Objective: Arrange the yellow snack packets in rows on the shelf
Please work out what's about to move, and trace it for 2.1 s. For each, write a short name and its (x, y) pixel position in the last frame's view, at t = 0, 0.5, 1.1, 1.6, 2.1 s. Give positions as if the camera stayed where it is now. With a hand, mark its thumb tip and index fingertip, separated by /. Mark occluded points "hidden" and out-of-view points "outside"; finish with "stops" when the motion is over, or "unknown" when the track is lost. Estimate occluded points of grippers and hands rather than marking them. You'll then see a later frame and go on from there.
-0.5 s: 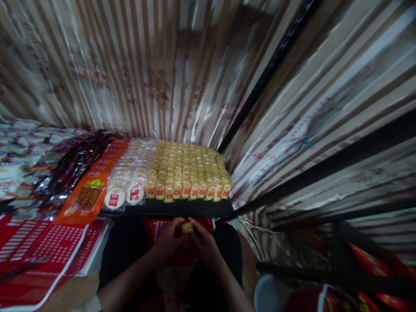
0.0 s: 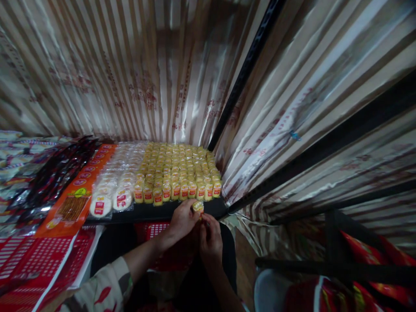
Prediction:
yellow snack packet: (198, 207) (220, 194) (221, 190) stops
left hand: (198, 212)/(199, 203) (220, 199)/(221, 191) (220, 194)/(224, 187) (221, 191)/(223, 192) (221, 195)/(224, 193)
right hand: (205, 226)/(202, 218) (214, 216)/(219, 203) (213, 210)/(220, 199) stops

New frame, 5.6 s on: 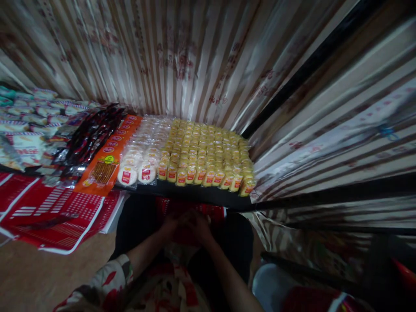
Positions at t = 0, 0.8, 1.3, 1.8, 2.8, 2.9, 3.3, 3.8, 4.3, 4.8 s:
yellow snack packet: hidden (184, 221) (179, 211) (189, 207) (170, 180) (170, 180) (173, 180) stops
left hand: (188, 220)/(185, 218) (180, 225)/(182, 218) (182, 212)/(180, 206) (188, 210)/(189, 202) (166, 180)/(168, 172) (167, 180)/(168, 172) (169, 182)/(167, 180) (171, 179)/(170, 179) (171, 178)/(171, 179) (170, 182)/(170, 181)
right hand: (189, 224)/(187, 212) (193, 213)/(192, 217) (189, 215)/(185, 211) (194, 215)/(190, 211) (176, 195)/(175, 186) (180, 193)/(178, 184) (183, 191)/(180, 182) (183, 187)/(181, 180) (182, 185)/(182, 179) (184, 189)/(180, 183)

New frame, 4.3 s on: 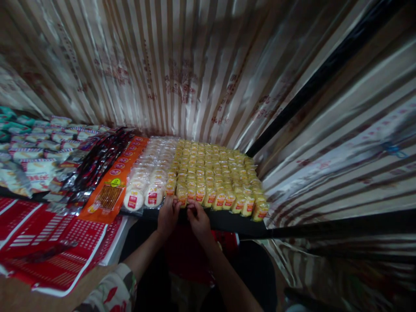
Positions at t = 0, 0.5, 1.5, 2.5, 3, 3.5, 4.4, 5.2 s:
left hand: (177, 202)/(177, 203) (177, 206)/(176, 205) (170, 207)/(174, 196) (170, 180)/(173, 170) (174, 186)/(176, 173) (174, 198)/(179, 189) (189, 258)/(193, 259) (187, 254)/(191, 255)
right hand: (189, 209)/(188, 202) (191, 214)/(187, 208) (181, 208)/(173, 198) (178, 208)/(172, 196) (177, 207)/(172, 197) (176, 210)/(172, 202) (210, 251)/(206, 247) (208, 246)/(207, 243)

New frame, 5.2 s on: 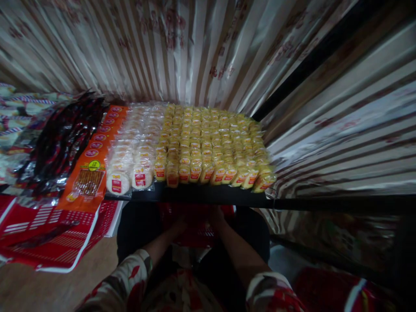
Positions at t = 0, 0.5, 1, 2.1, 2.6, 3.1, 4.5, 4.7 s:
yellow snack packet: hidden hidden (190, 229) (178, 214) (154, 181) (158, 179) (159, 177) (158, 175)
left hand: (187, 223)/(190, 224) (195, 228)/(194, 214) (187, 245)/(189, 230) (167, 223)/(169, 208) (151, 188)/(149, 180) (155, 184)/(152, 172) (154, 182)/(156, 176) (150, 182)/(156, 176)
right hand: (206, 215)/(205, 212) (200, 211)/(201, 214) (197, 217)/(197, 218) (179, 217)/(182, 202) (169, 194)/(164, 185) (175, 193)/(168, 184) (172, 194)/(165, 185) (165, 194)/(158, 185)

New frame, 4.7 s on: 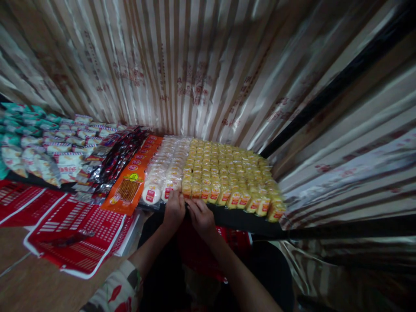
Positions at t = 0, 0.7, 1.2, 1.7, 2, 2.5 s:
left hand: (180, 195)/(183, 192) (189, 173)/(189, 171) (190, 174)/(191, 170) (191, 177)/(191, 170) (189, 176)/(189, 169) (194, 176)/(191, 168)

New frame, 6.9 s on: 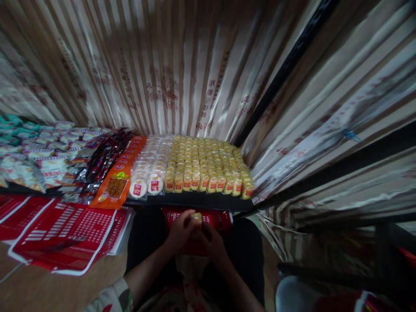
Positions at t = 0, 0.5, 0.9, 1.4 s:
yellow snack packet: (196, 219) (200, 200) (191, 197) (198, 198)
left hand: (194, 220)/(195, 212) (195, 207)/(197, 196) (188, 206)/(189, 195) (197, 200)/(195, 193)
right hand: (198, 232)/(199, 222) (202, 206)/(202, 200) (193, 200)/(194, 195) (201, 204)/(200, 198)

